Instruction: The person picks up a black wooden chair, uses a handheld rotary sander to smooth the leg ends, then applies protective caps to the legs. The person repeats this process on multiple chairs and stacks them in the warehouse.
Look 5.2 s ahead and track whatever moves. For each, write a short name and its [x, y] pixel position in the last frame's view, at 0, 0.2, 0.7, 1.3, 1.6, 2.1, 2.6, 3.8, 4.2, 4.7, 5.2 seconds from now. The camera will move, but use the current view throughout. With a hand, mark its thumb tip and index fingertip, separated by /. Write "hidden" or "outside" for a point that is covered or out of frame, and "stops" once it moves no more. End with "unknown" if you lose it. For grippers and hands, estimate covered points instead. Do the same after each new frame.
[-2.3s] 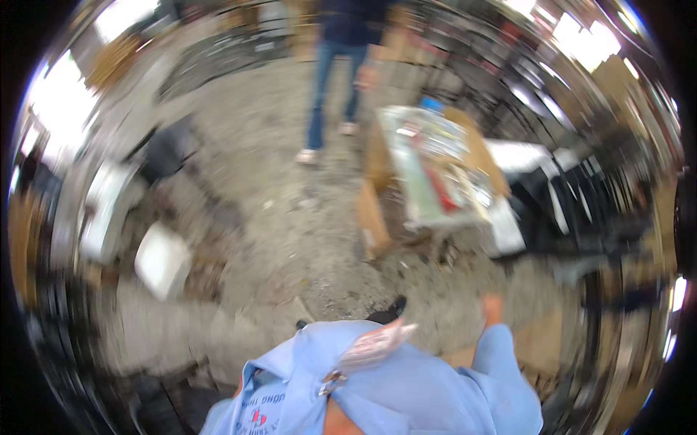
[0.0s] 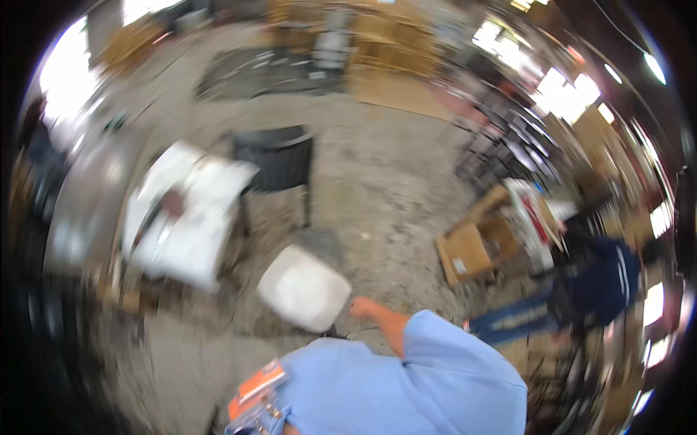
black wooden spindle-back chair: [274, 163] [274, 163] [274, 163] [274, 163] [274, 163] [283, 155] [279, 159] [415, 213] [421, 255] [404, 251] [377, 260]
left hand: [245, 378]/[249, 378] [249, 309]/[249, 312] [270, 224]/[270, 226] [276, 232]/[277, 234] [257, 200]/[256, 199] [240, 136]/[225, 147] [243, 135]/[243, 138] [432, 174]/[431, 172] [460, 256]/[448, 242] [380, 340]/[380, 320] [308, 386]/[319, 356]
right hand: [350, 311]/[351, 310] [363, 320]/[365, 318] [377, 340]/[376, 343] [352, 361]/[350, 365] [354, 351]/[352, 352] [350, 225]/[354, 234] [316, 139]/[325, 146] [418, 288]/[422, 293] [390, 342]/[388, 339] [319, 359]/[315, 352] [293, 355]/[287, 352]

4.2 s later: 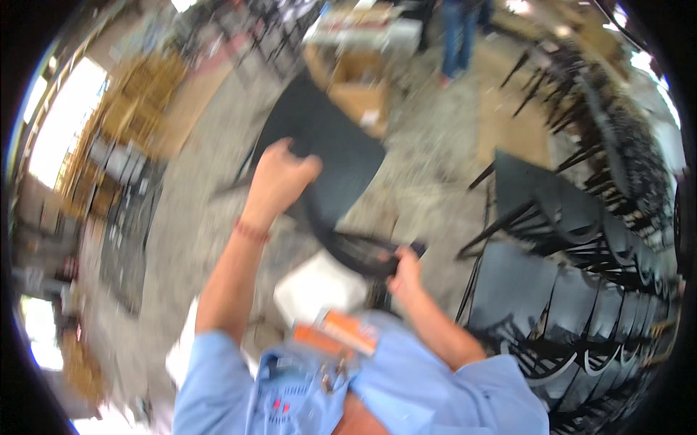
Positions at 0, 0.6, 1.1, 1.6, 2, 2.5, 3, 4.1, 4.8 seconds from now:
black wooden spindle-back chair: [323, 169] [302, 198] [314, 228] [314, 252] [320, 254] [319, 264] [349, 266] [302, 311] [303, 316]
left hand: [304, 168]/[286, 173] [349, 329]/[330, 314] [393, 375]/[366, 353] [368, 374]/[369, 358] [190, 290]/[190, 287] [170, 270]/[179, 271] [203, 202]/[203, 215] [365, 307]/[355, 305] [323, 364]/[314, 357]
right hand: [397, 248]/[394, 247] [389, 323]/[381, 323] [381, 338]/[378, 340] [382, 373]/[383, 350] [404, 379]/[403, 370] [430, 362]/[430, 359] [482, 335]/[476, 341] [438, 342]/[438, 340] [370, 355]/[373, 348]

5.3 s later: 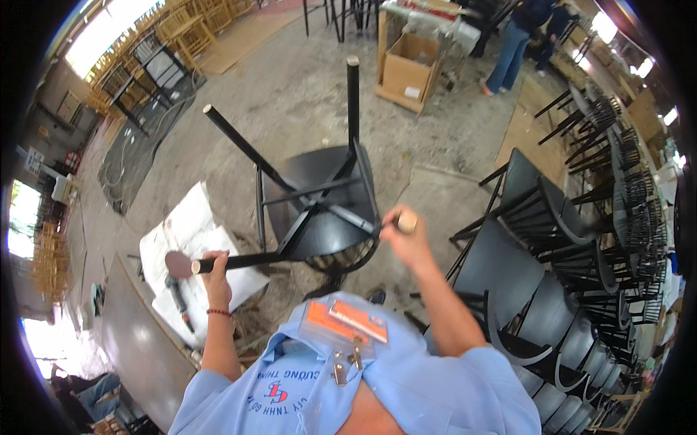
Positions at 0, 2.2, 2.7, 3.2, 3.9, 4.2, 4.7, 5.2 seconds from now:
black wooden spindle-back chair: [318, 207] [342, 220] [342, 220] hidden hidden hidden hidden hidden
right hand: [384, 231]/[387, 224] [397, 351]/[400, 356] [375, 368]/[373, 369] [338, 407]/[333, 405] [316, 403]/[303, 396] [305, 421]/[301, 414] outside [258, 426]/[260, 424]

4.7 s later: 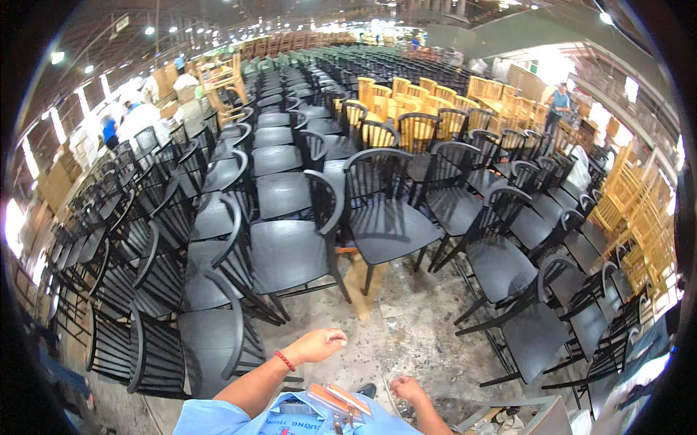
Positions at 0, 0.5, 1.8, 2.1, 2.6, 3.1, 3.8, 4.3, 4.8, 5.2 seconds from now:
black wooden spindle-back chair: [388, 223] [388, 223] [388, 223] [388, 223] [388, 223] [388, 223] [388, 223] [388, 227] [388, 232] [397, 238]
left hand: [342, 345]/[342, 342] [411, 325]/[412, 324] [537, 196]/[542, 209] [553, 215]/[556, 229] [542, 239]/[543, 248] [439, 307]/[434, 309] [395, 277]/[391, 280] [361, 163]/[355, 156] [357, 168]/[353, 167] [377, 181]/[372, 175]
right hand: [390, 385]/[388, 387] [421, 417]/[416, 419] [456, 370]/[452, 374] [466, 368]/[463, 370] [459, 370]/[455, 373] [474, 366]/[470, 369] [475, 349]/[471, 352] [469, 307]/[466, 310] [462, 301]/[459, 304] [459, 300]/[457, 303]

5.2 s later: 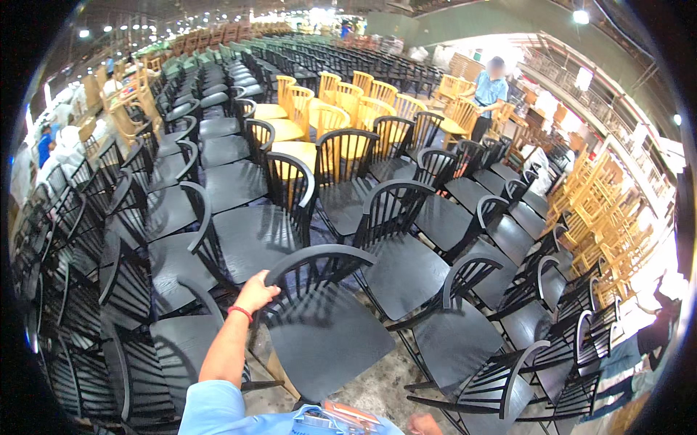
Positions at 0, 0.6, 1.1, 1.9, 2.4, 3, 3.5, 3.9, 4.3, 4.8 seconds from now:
black wooden spindle-back chair: [325, 332] [354, 369] [345, 399] outside outside outside outside outside hidden hidden
left hand: [279, 290]/[272, 272] [331, 375]/[323, 354] [304, 433]/[301, 407] outside/[283, 434] outside outside/[239, 418] [271, 399]/[278, 391] [335, 415]/[337, 411] unknown
right hand: [409, 416]/[407, 418] [405, 352]/[400, 349] [425, 382]/[418, 371] outside/[421, 421] outside outside outside outside unknown

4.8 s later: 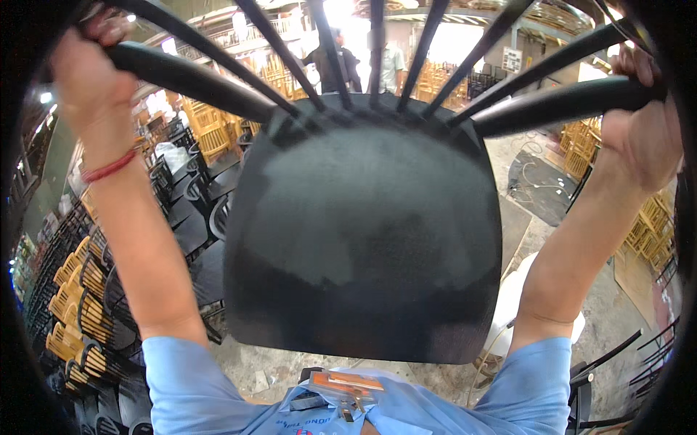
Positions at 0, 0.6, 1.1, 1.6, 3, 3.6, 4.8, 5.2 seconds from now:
black wooden spindle-back chair: [365, 223] [420, 190] [440, 166] [450, 158] [456, 146] [420, 129] hidden hidden

